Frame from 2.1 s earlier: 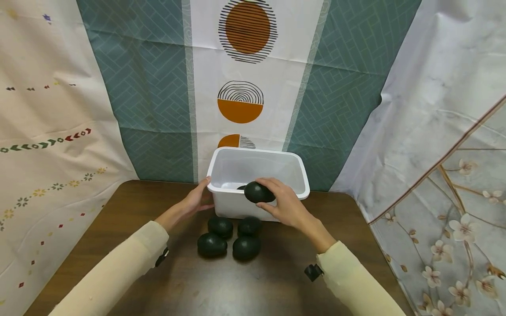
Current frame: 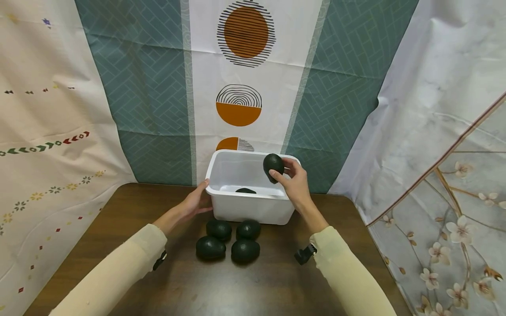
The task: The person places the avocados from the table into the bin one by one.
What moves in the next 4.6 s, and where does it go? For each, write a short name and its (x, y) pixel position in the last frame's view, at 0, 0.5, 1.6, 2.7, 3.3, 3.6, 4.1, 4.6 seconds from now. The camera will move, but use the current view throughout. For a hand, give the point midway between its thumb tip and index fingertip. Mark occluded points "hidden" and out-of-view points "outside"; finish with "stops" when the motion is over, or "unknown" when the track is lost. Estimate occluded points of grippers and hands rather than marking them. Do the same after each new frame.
right hand: (274, 165) (281, 162) (290, 167) (284, 170) (271, 176) (264, 179) (258, 187) (250, 200)

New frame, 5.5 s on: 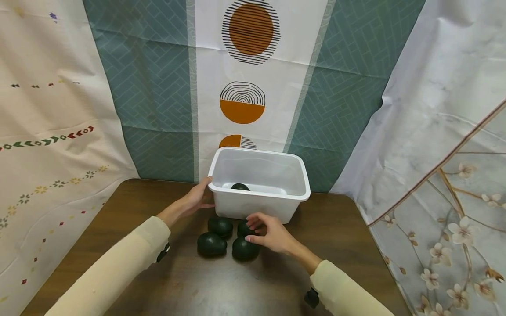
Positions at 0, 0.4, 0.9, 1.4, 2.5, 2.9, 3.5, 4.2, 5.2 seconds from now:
right hand: (244, 230) (242, 240) (239, 245) (237, 247) (238, 250) (238, 250) (239, 249) (240, 249) (243, 240)

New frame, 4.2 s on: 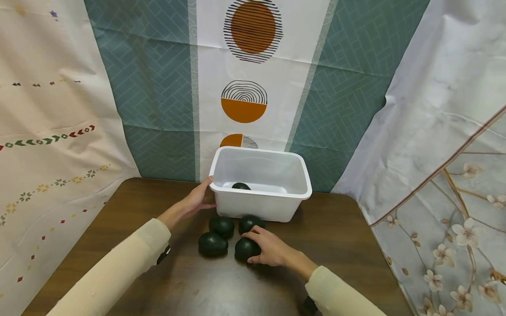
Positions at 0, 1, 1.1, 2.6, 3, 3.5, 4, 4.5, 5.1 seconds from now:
dark green avocado: (248, 249) (250, 239) (250, 238) (249, 231) (249, 225) (250, 220) (251, 212) (253, 206) (254, 200)
right hand: (241, 249) (244, 240) (244, 239) (242, 230) (243, 224) (244, 218) (245, 213) (247, 207) (248, 201)

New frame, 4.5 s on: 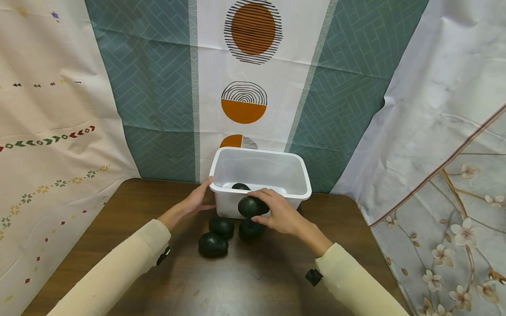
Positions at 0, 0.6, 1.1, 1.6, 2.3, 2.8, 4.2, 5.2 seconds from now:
dark green avocado: (253, 206) (254, 200) (254, 195) (254, 191) (260, 184) (265, 176) (288, 167) (289, 168)
right hand: (247, 207) (249, 201) (248, 196) (249, 192) (255, 185) (262, 176) (288, 166) (289, 166)

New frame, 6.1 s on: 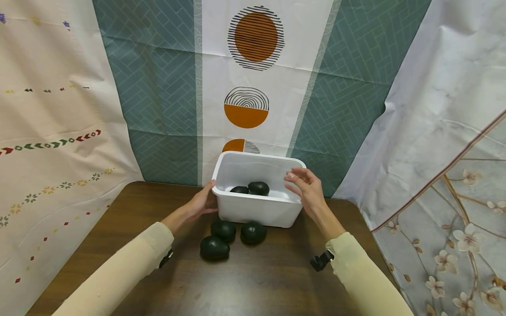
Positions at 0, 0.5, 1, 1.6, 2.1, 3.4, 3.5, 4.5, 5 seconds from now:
right hand: (289, 172) (282, 177) (274, 181) (268, 186) (263, 192) (248, 220) (247, 221) (246, 233) (246, 231)

